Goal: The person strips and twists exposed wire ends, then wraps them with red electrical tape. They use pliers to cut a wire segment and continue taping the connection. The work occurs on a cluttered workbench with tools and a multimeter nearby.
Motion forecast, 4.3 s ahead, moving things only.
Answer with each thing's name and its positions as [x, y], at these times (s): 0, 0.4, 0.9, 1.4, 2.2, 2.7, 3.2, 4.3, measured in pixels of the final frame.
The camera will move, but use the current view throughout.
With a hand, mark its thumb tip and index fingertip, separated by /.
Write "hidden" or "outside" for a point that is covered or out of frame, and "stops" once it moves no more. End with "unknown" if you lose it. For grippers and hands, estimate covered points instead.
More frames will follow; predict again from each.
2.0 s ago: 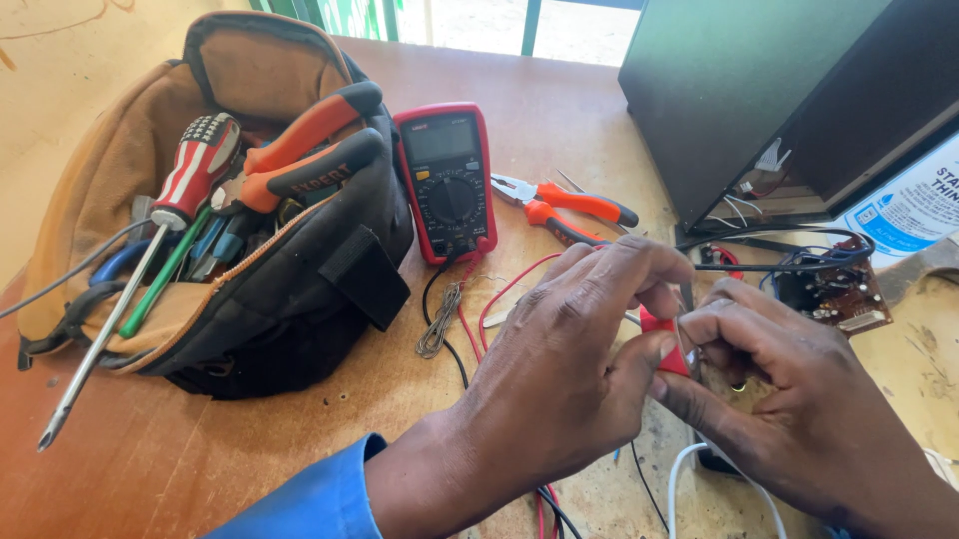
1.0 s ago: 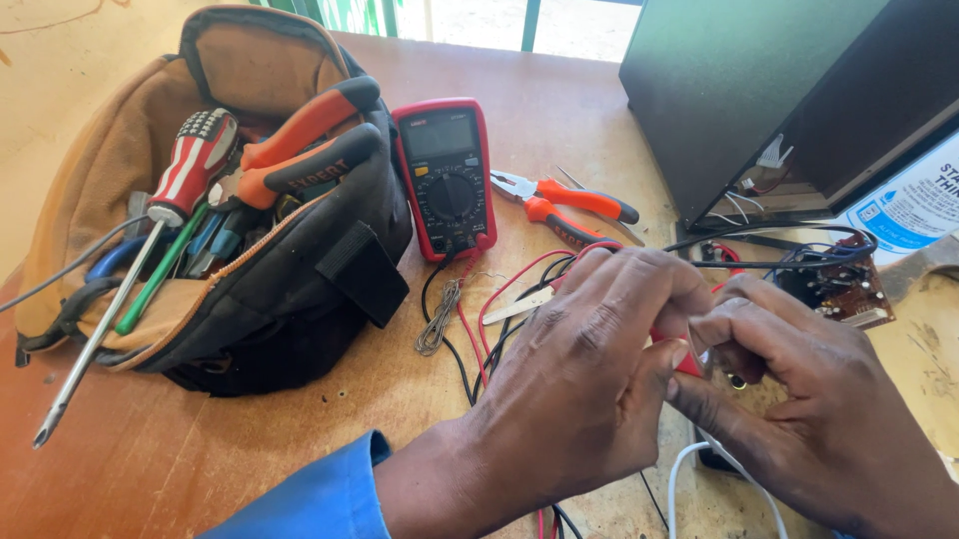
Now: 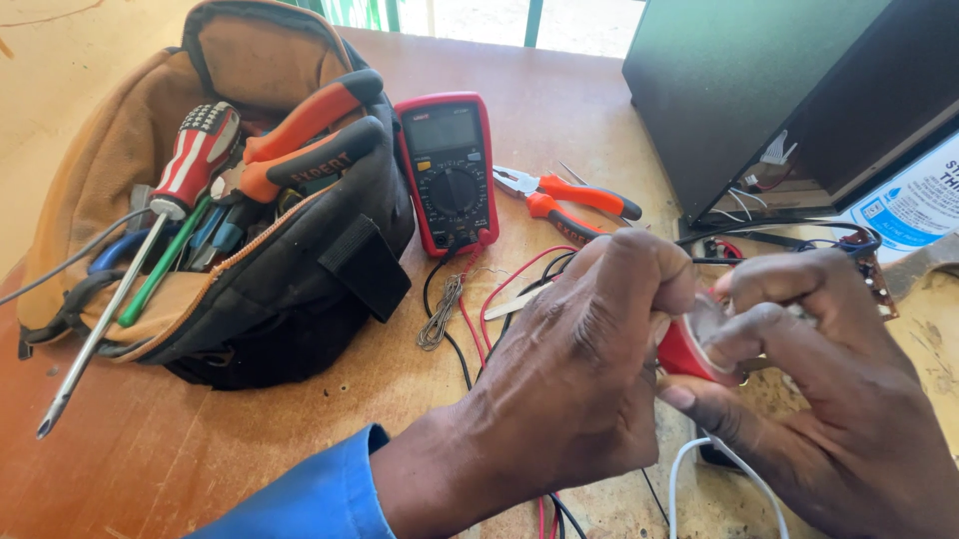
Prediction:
red electrical tape roll: [697, 340] [745, 333] [806, 330] [699, 391] [712, 386] [713, 388] [731, 384] [672, 352]
white power cable with plug: [713, 440] [711, 437] [716, 433] [722, 475] [698, 451] [697, 450] [698, 432] [685, 411]
black cable with red-sleeved end: [734, 229] [727, 230] [706, 239] stops
left hand: [634, 346]/[659, 314] [660, 350]/[669, 334] [641, 291]/[646, 230] [596, 322]/[613, 314] [633, 312]/[642, 337] [642, 343]/[659, 351] [664, 323]/[658, 338] [649, 292]/[663, 294]
right hand: [674, 390]/[711, 369] [691, 353]/[745, 306] [765, 302]/[757, 292] [649, 394]/[643, 397] [661, 378]/[654, 339] [657, 375]/[666, 352] [667, 359]/[666, 343] [692, 344]/[682, 346]

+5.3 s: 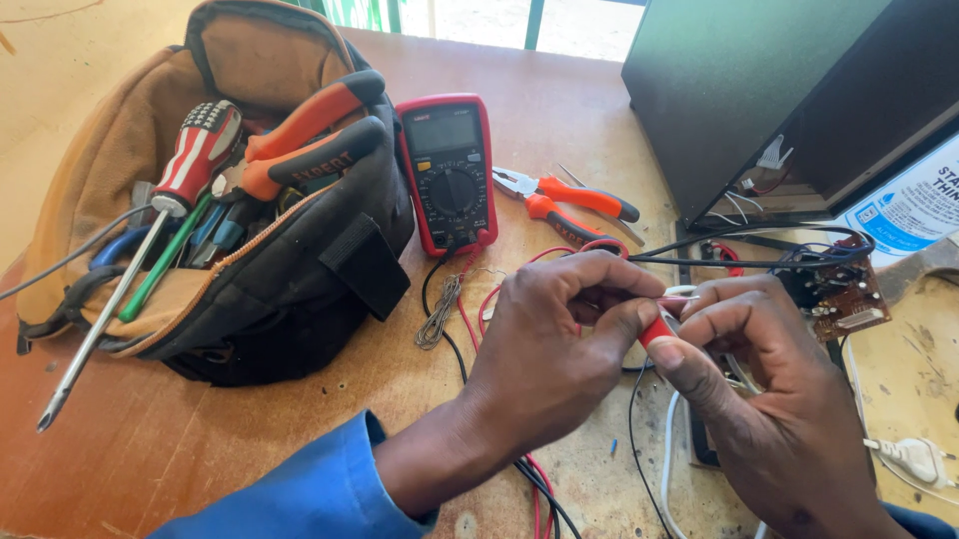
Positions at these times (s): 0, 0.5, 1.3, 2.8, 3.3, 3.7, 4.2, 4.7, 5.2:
red electrical tape roll: [659, 335] [654, 343] [662, 343] [671, 325] [665, 339] [659, 351] [651, 368] [646, 330] [649, 341]
white power cable with plug: [674, 403] [668, 423] [669, 419] [686, 388] [687, 389] [688, 385] [679, 405] [686, 420] [701, 428]
left hand: [654, 305]/[666, 306] [624, 300]/[641, 290] [638, 309]/[653, 290] [656, 311]/[666, 294] [662, 324]/[682, 306] [680, 326]/[689, 308] [647, 300]/[670, 287] [635, 303]/[659, 287] [640, 316]/[662, 285]
right hand: [664, 347]/[677, 352] [647, 371]/[685, 380] [666, 358]/[664, 319] [679, 340]/[662, 330] [682, 334]/[665, 332] [688, 324]/[673, 317] [676, 353]/[651, 325] [677, 358]/[676, 331] [674, 340]/[664, 311]

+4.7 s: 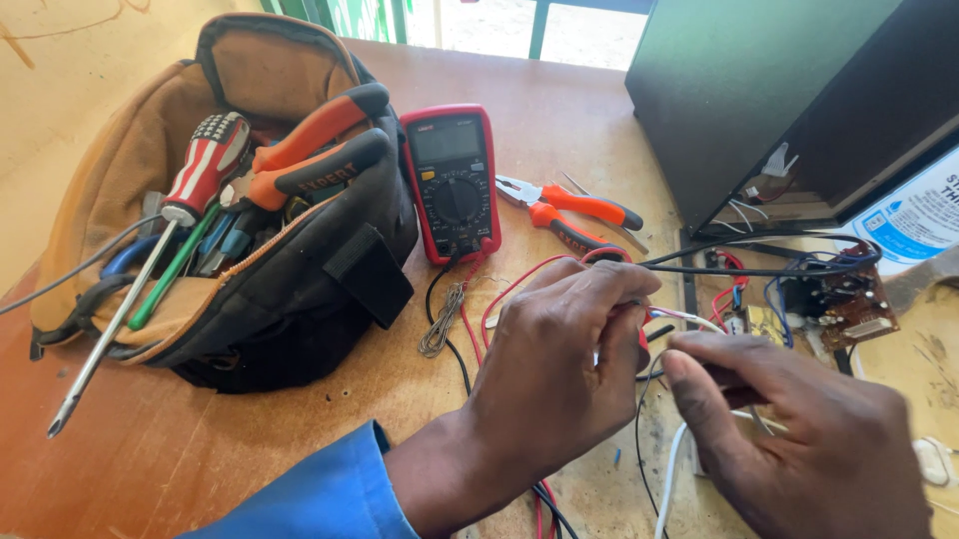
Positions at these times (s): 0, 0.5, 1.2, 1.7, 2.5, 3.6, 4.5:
red electrical tape roll: [641, 338] [645, 350] [653, 366] [656, 379] [662, 391] [667, 328] [750, 375]
white power cable with plug: [682, 430] [697, 438] [724, 449] [728, 458] [730, 463] [739, 475] [803, 503]
left hand: [630, 312]/[654, 295] [635, 324]/[658, 294] [648, 345]/[665, 324] [652, 324]/[653, 339] [669, 339]/[653, 351] [703, 367]/[638, 277] [745, 453]/[744, 292]
right hand: [673, 366]/[673, 339] [670, 348]/[660, 320] [680, 350]/[671, 320] [680, 357]/[681, 318] [688, 355]/[678, 338] [707, 350]/[706, 344] [716, 376]/[681, 336]

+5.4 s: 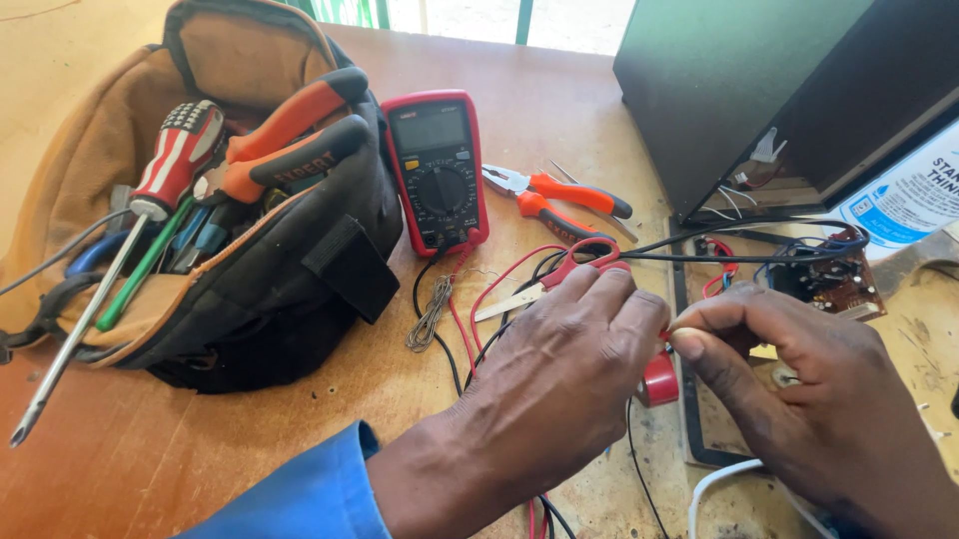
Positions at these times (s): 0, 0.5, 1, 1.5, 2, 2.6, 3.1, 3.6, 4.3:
red electrical tape roll: [658, 379] [681, 330] [703, 281] [641, 345] [656, 342] [697, 271] [702, 333] [704, 395] [701, 397]
white power cable with plug: [734, 469] [753, 459] [751, 450] [707, 414] [729, 380] [744, 407] [675, 405] [756, 501] [787, 487]
black cable with red-sleeved end: [697, 232] [700, 232] [763, 230] [700, 231] [707, 229] [756, 218] [695, 229] stops
left hand: [614, 357]/[641, 341] [643, 350]/[656, 334] [626, 324]/[617, 327] [610, 292]/[622, 298] [650, 334]/[637, 345] [639, 328]/[629, 340] [636, 306]/[613, 324] [652, 310]/[663, 305] [644, 335]/[674, 305]
right hand: [682, 346]/[682, 342] [683, 352]/[654, 259] [732, 336]/[787, 264] [642, 376]/[666, 330] [626, 388]/[656, 273] [733, 327]/[774, 271] [708, 411]/[799, 363] [693, 369]/[735, 287] [729, 321]/[710, 300]

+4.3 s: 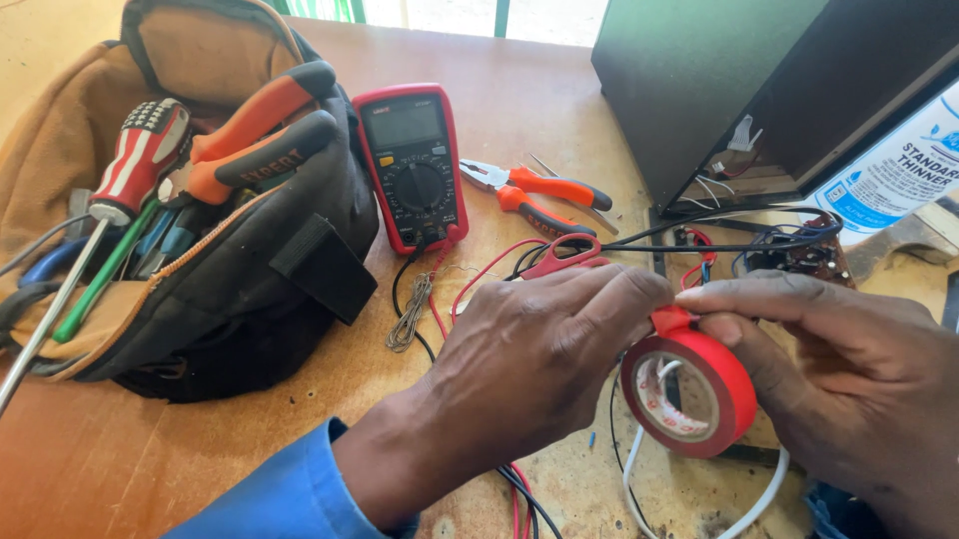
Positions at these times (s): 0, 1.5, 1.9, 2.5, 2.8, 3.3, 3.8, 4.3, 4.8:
red electrical tape roll: [688, 391] [696, 305] [620, 357] [617, 365] [633, 376] [634, 391] [642, 294] [700, 289] [626, 352]
white power cable with plug: [773, 479] [720, 384] [728, 394] [715, 380] [690, 375] [723, 381] [726, 416] [706, 395] [712, 393]
left hand: [629, 330]/[658, 299] [613, 302]/[606, 296] [633, 280]/[603, 315] [651, 309]/[617, 333] [650, 320]/[625, 344] [646, 347]/[633, 349] [643, 352]/[658, 336] [623, 310]/[610, 292] [610, 275]/[597, 309]
right hand: [714, 313]/[694, 293] [741, 361]/[749, 285] [628, 429]/[651, 367] [685, 322]/[659, 324] [675, 333]/[656, 344] [682, 318]/[684, 358] [673, 310]/[676, 273] [727, 352]/[815, 308] [629, 409]/[681, 383]

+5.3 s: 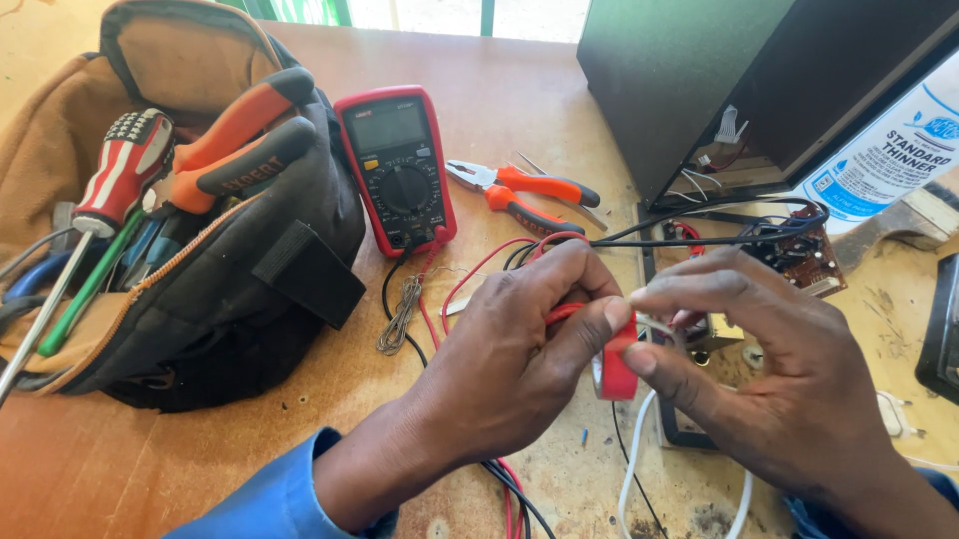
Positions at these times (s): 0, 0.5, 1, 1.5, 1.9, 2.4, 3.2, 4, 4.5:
red electrical tape roll: [616, 359] [623, 374] [655, 276] [666, 328] [610, 353] [622, 366] [658, 336] [620, 356] [609, 370]
white power cable with plug: [650, 401] [715, 412] [725, 395] [659, 396] [665, 382] [689, 408] [689, 400] [688, 390] [680, 383]
left hand: [618, 304]/[602, 324] [636, 325]/[621, 333] [642, 338]/[624, 333] [590, 272]/[580, 296] [614, 297]/[602, 310] [635, 322]/[623, 323] [602, 287]/[586, 307] [628, 320]/[613, 325] [621, 324]/[599, 329]
right hand: [634, 352]/[638, 311] [661, 305]/[629, 322] [694, 296]/[712, 251] [692, 397]/[750, 346] [650, 332]/[657, 298] [661, 324]/[642, 304] [678, 422]/[730, 342] [594, 390]/[594, 302] [592, 403]/[609, 397]

